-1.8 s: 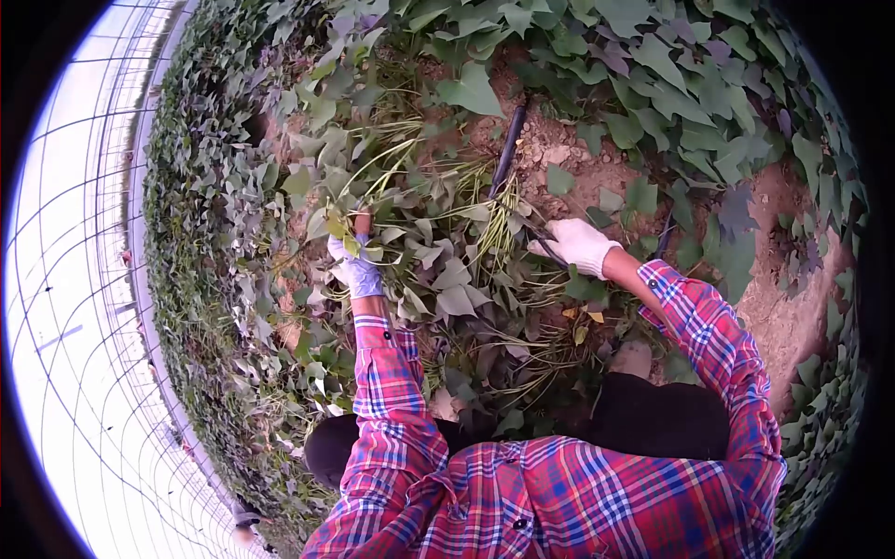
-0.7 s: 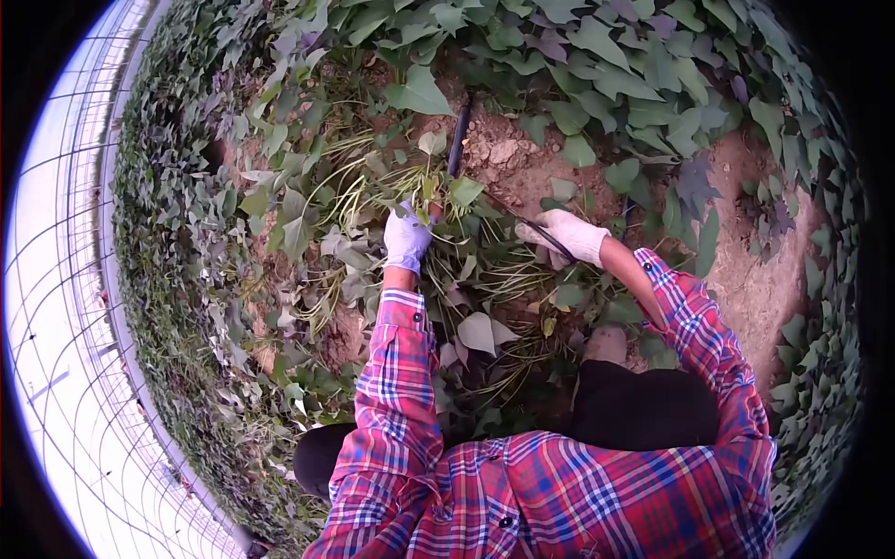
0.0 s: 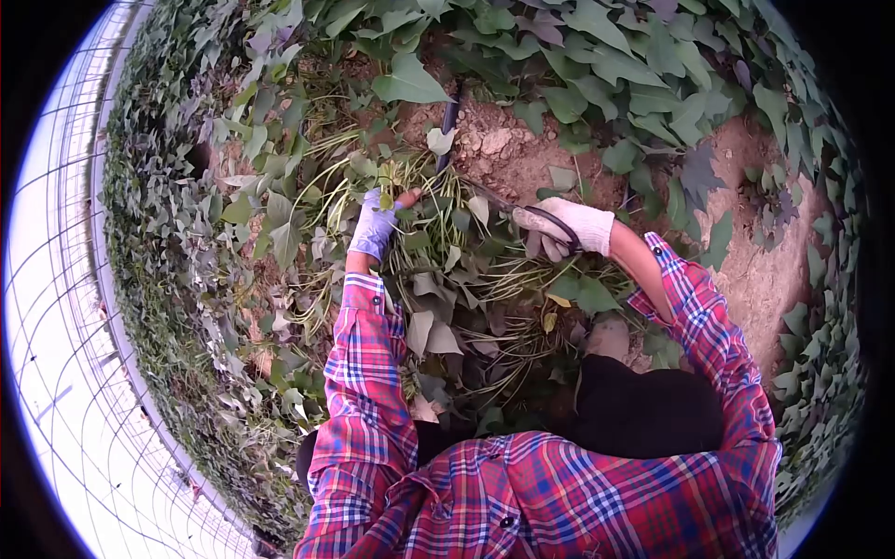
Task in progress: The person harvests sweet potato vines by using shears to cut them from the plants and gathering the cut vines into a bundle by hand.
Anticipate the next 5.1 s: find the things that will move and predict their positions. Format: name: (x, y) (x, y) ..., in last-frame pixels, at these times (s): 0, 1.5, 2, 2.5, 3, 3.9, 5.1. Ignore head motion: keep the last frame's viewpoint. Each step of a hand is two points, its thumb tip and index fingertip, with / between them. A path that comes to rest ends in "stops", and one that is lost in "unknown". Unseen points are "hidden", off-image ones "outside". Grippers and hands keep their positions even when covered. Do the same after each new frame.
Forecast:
black-handled metal shears: (515, 211) (526, 180) (510, 213) (513, 205) (504, 198) stops
bundle of cut sweet potato vines: (424, 259) (390, 300) (443, 272) (457, 257) (420, 253) (396, 270) (414, 253)
left hand: (415, 196)/(405, 202) (344, 252)/(337, 255) (410, 226)/(399, 221) (462, 200)/(432, 201) (402, 195)/(410, 192) (373, 239)/(380, 207) (403, 185)/(417, 184)
right hand: (518, 215)/(522, 235) (538, 164)/(513, 199) (513, 198)/(509, 234) (511, 199)/(523, 237) (511, 192)/(509, 228) (502, 210)/(515, 223) (502, 206)/(512, 218)

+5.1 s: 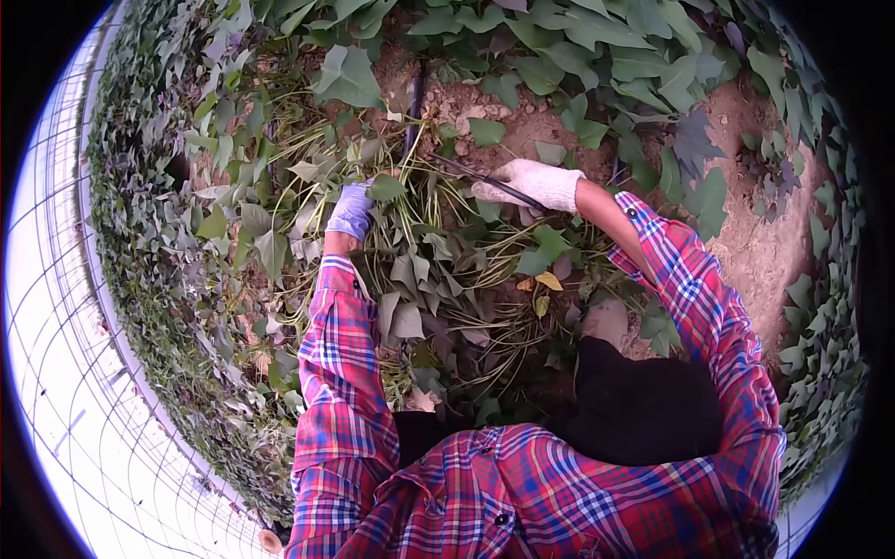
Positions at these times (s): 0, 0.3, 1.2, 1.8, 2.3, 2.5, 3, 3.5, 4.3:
black-handled metal shears: (482, 177) (477, 174) (476, 176) (478, 177) (486, 189) (486, 189) (488, 188) (467, 219) (456, 211)
bundle of cut sweet potato vines: (396, 245) (400, 245) (412, 245) (412, 243) (431, 250) (435, 246) (381, 278) (315, 287) (328, 282)
left hand: (378, 176)/(392, 173) (394, 184)/(402, 185) (407, 175)/(400, 173) (409, 176)/(403, 180) (413, 186)/(401, 179) (411, 177)/(397, 175) (345, 244)/(360, 237) (242, 290)/(255, 270) (242, 269)/(262, 249)
right hand: (479, 190)/(492, 201) (476, 183)/(492, 200) (472, 181)/(504, 213) (472, 182)/(508, 215) (479, 191)/(510, 223) (479, 193)/(507, 223) (491, 198)/(500, 214) (477, 235)/(492, 242) (462, 210)/(471, 233)

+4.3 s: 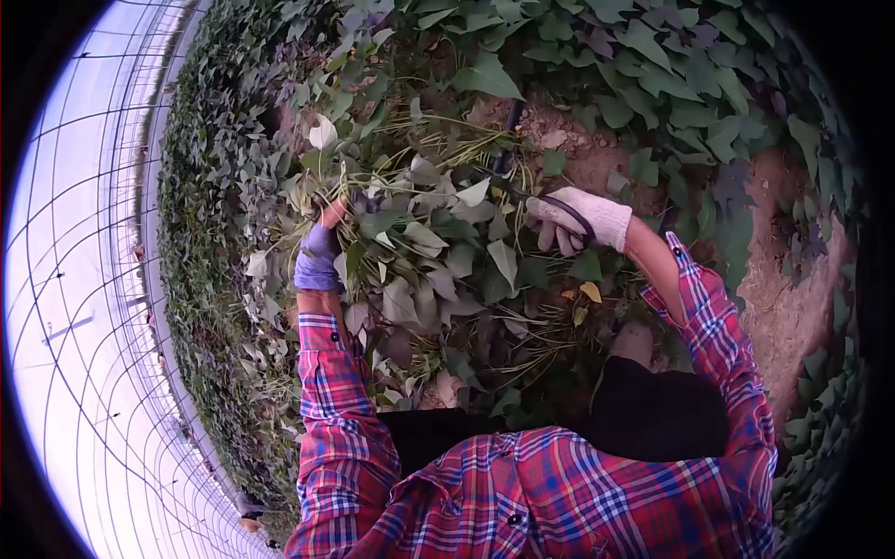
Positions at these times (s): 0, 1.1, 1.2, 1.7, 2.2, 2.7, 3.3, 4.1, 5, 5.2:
black-handled metal shears: (531, 200) (565, 185) (565, 191) (590, 179) hidden hidden hidden hidden hidden hidden
bundle of cut sweet potato vines: (403, 238) (493, 250) (498, 251) (488, 262) (462, 278) (361, 351) (263, 403) (314, 460) (321, 462) (325, 459)
left hand: (332, 201)/(354, 192) (476, 182)/(481, 184) (462, 177)/(487, 183) (486, 221)/(481, 194) (485, 244)/(480, 215) (302, 292)/(305, 272) (181, 393)/(183, 373) (262, 461)/(243, 423) (261, 460)/(255, 431) (278, 442)/(264, 401)
right hand: (538, 198)/(538, 224) (563, 191)/(566, 208) (562, 199)/(572, 216) (596, 207)/(609, 180) (490, 217)/(489, 208) (418, 296)/(421, 255) (550, 358)/(568, 329) (250, 442)/(248, 412) (246, 430)/(232, 398) (238, 445)/(224, 413)

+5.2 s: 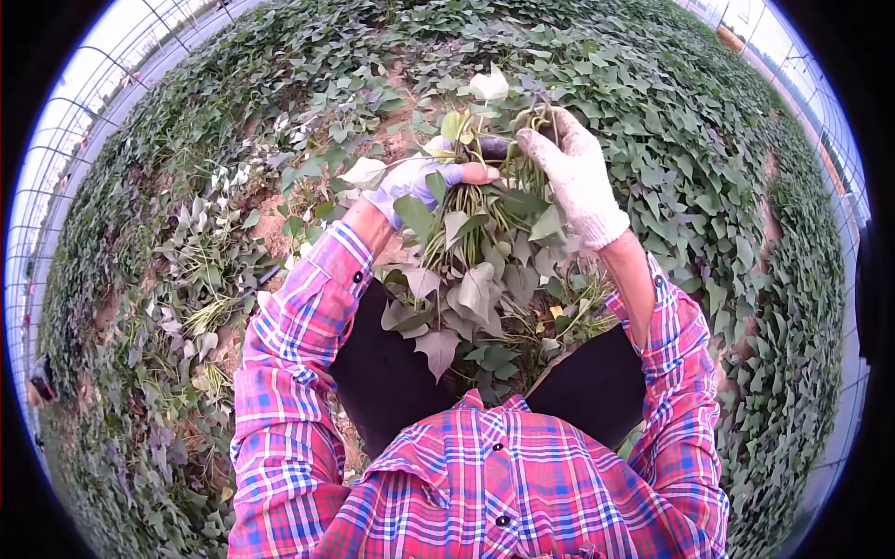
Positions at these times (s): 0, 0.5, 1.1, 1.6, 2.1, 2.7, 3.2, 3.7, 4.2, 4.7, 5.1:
left hand: (497, 173)/(504, 150) (483, 161)/(502, 144) (469, 136)/(489, 134) (481, 154)/(486, 135) (491, 167)/(490, 156) (471, 118)/(490, 130) (487, 169)/(494, 134) (502, 165)/(507, 147) (490, 150)/(498, 132) (474, 145)/(490, 141) (472, 151)/(486, 139)
right hand: (529, 135)/(524, 120) (525, 133)/(519, 129) (497, 163)/(491, 157) (508, 161)/(499, 153) (506, 154)/(498, 146) (490, 169)/(483, 165) (509, 168)/(504, 156) (518, 169)/(507, 148) (501, 175)/(492, 168) (496, 181)/(489, 164) (492, 187)/(486, 166)

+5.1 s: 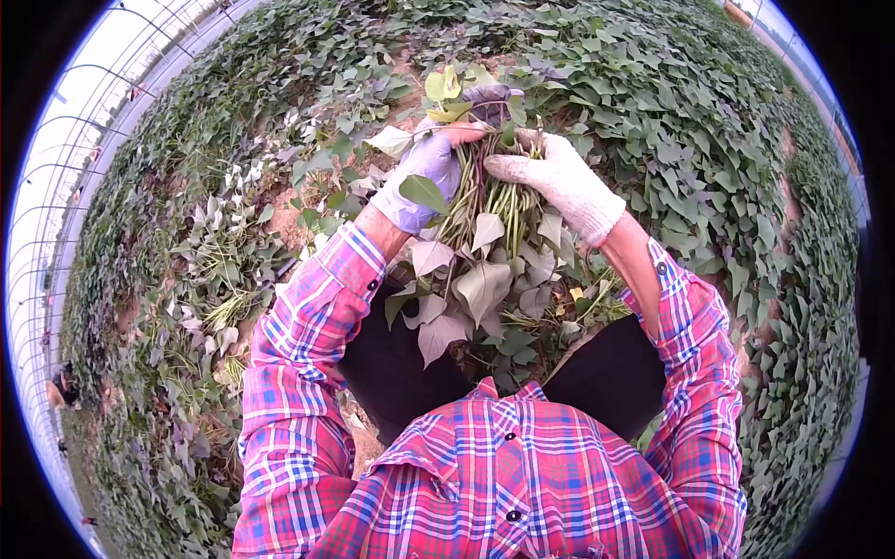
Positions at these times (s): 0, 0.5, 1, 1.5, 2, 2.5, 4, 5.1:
left hand: (472, 131)/(485, 117) (477, 137)/(480, 110) (484, 127)/(483, 110) (498, 143)/(488, 121) (490, 144)/(492, 113) (493, 132)/(486, 106) (506, 153)/(492, 128) (498, 150)/(499, 139)
right hand: (493, 166)/(487, 146) (490, 155)/(481, 145) (516, 138)/(510, 129) (511, 145)/(505, 137) (518, 136)/(509, 126) (525, 124)/(517, 118) (509, 134)/(507, 120) (518, 131)/(513, 117)

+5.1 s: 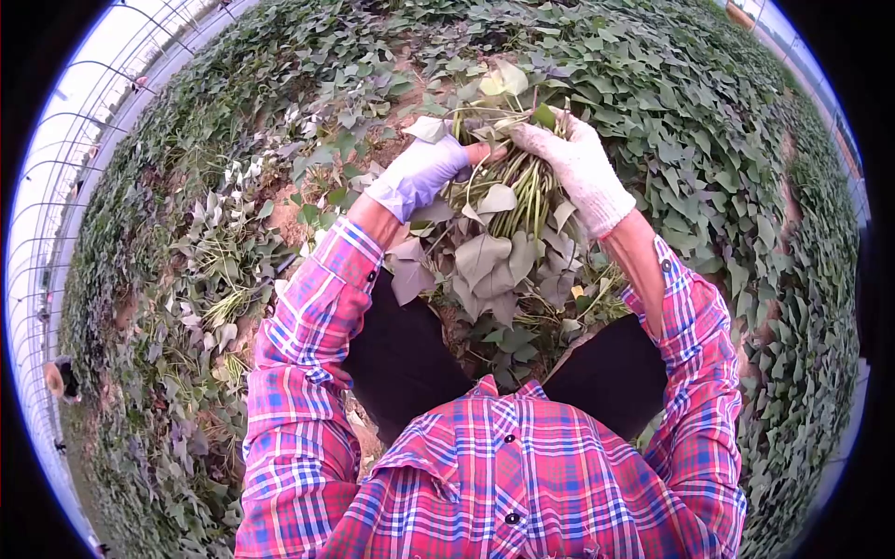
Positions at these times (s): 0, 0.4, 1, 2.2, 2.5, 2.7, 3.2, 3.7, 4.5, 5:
bundle of cut sweet potato vines: (503, 198) (563, 171) (604, 178) (553, 136) (522, 138) (512, 141) (460, 163) (439, 138) (250, 347) (258, 316)
left hand: (501, 146)/(502, 135) (409, 84)/(434, 85) (424, 139)/(430, 132) (574, 165)/(555, 147) (547, 162)/(536, 152) (550, 187)/(531, 165) (489, 220)/(470, 164) (433, 166)/(410, 117) (249, 366)/(243, 357) (240, 327)/(242, 323)
right hand: (522, 127)/(517, 114) (607, 92)/(595, 85) (643, 108)/(631, 102) (655, 78)/(629, 59) (562, 86)/(561, 64) (551, 90)/(551, 65) (490, 67)/(474, 50) (547, 59)/(535, 36) (571, 187)/(560, 176) (558, 190)/(553, 176)

